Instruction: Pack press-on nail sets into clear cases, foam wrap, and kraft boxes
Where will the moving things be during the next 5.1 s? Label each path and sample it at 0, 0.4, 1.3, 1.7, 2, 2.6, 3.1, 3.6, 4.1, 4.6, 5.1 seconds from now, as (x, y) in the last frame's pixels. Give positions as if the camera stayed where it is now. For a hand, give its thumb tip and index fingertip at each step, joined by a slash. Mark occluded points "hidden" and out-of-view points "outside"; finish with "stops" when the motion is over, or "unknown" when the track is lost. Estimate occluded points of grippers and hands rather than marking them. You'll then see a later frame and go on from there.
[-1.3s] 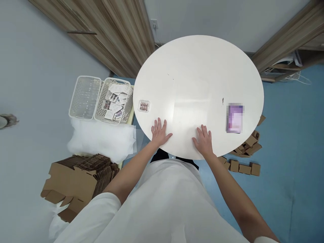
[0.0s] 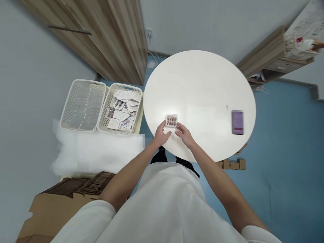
clear case of press-on nails: (172, 121) (201, 135) (199, 140) (199, 140) (199, 140) (199, 140) (199, 140) (197, 142) hidden hidden hidden
left hand: (171, 132)/(166, 121) (197, 148)/(197, 136) (198, 157)/(195, 147) (186, 153)/(190, 151) (185, 151)/(188, 149) (186, 140)/(185, 142) (185, 140)/(185, 139) (195, 152)/(198, 143) (196, 153)/(196, 148) (189, 139)/(187, 139) (193, 143)/(193, 132)
right hand: (176, 132)/(178, 123) (206, 148)/(204, 139) (204, 149)/(201, 150) (206, 152)/(204, 151) (209, 157)/(207, 153) (211, 149)/(209, 151) (209, 150)/(203, 145) (201, 150)/(200, 145) (205, 154)/(203, 152) (208, 142)/(205, 138) (206, 146)/(208, 137)

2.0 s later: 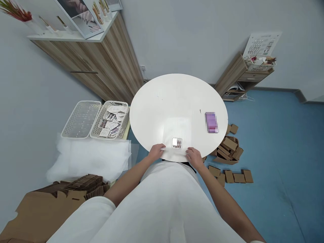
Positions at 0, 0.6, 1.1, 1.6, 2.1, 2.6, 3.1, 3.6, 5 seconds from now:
left hand: (163, 150)/(166, 149) (164, 141)/(164, 143) (164, 141)/(165, 140) (173, 150)/(176, 143) (173, 151)/(174, 147) (168, 139)/(166, 140) (171, 142)/(170, 133) (174, 151)/(175, 143) (174, 145)/(178, 137)
right hand: (187, 154)/(186, 152) (189, 147)/(188, 150) (187, 148)/(182, 145) (180, 150)/(179, 145) (180, 150)/(179, 149) (184, 140)/(183, 138) (183, 145)/(185, 137) (180, 152)/(179, 145) (185, 137)/(188, 134)

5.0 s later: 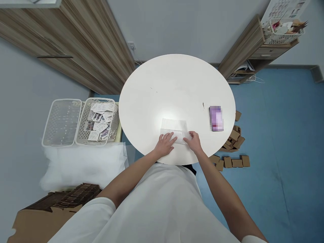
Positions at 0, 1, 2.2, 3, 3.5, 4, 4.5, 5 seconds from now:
white foam wrap sheet: (174, 132) (173, 132) (171, 137) (172, 137) (172, 137) (173, 142) (173, 138) (173, 137)
left hand: (173, 148)/(177, 139) (173, 154)/(179, 143) (169, 147)/(169, 147) (170, 147)/(172, 139) (171, 147)/(173, 137) (171, 149)/(172, 145) (168, 141)/(166, 136) (168, 141)/(164, 139)
right hand: (185, 138)/(189, 133) (182, 142)/(181, 132) (176, 149)/(173, 139) (176, 144)/(175, 138) (175, 150)/(171, 137) (176, 149)/(174, 149) (179, 142)/(182, 131) (181, 144)/(181, 139)

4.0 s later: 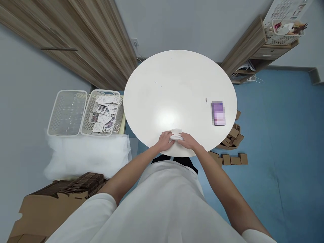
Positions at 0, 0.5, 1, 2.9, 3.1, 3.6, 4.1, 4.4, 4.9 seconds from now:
white foam wrap sheet: (176, 135) (176, 131) (176, 131) (132, 112) stops
kraft cardboard mailer box: (46, 215) (46, 215) (46, 215) (46, 215) (46, 215) (46, 215) (46, 215) (46, 215) (63, 217)
left hand: (174, 142)/(175, 138) (171, 134)/(169, 130) (171, 134)/(167, 132) unknown
right hand: (179, 141)/(177, 142) (182, 135)/(184, 124) (184, 137)/(184, 132) (138, 124)/(142, 114) (144, 130)/(148, 120) (149, 147)/(145, 141) (120, 177)/(117, 172) (102, 195)/(95, 189) (84, 198)/(75, 192)

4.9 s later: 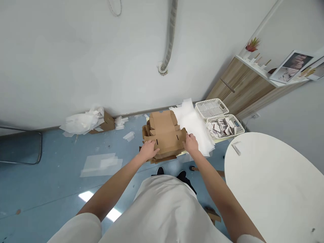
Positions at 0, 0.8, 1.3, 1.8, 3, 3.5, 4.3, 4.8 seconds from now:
kraft cardboard mailer box: (164, 134) (167, 129) (167, 130) (176, 136) (260, 188) (263, 197) stops
left hand: (159, 150)/(157, 145) (165, 149)/(164, 150) (163, 145)/(162, 149) (173, 157)/(175, 160) (235, 177)/(234, 175) (244, 181)/(243, 172) (239, 193)/(243, 194) (245, 192)/(248, 196)
right hand: (185, 143)/(186, 136) (190, 134)/(190, 133) (186, 142)/(187, 139) (195, 137)/(194, 138) (300, 226)/(290, 215) (289, 237)/(283, 228) (286, 228)/(291, 234) (289, 212)/(284, 211)

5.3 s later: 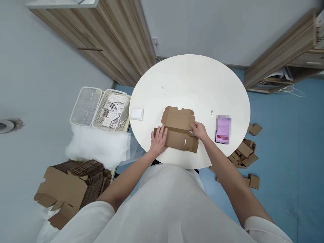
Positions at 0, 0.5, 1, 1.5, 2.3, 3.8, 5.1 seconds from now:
kraft cardboard mailer box: (177, 129) (176, 129) (169, 130) (167, 131) (166, 132) (170, 133) (178, 133)
left hand: (167, 146)/(167, 129) (166, 143)/(170, 128) (159, 147)/(163, 130) (149, 141)/(145, 131) (153, 139)/(153, 138) (160, 153)/(163, 131) (168, 154)/(166, 131)
right hand: (192, 126)/(190, 126) (188, 131)/(195, 121) (173, 150)/(176, 132) (172, 150)/(175, 133) (168, 154)/(172, 134) unknown

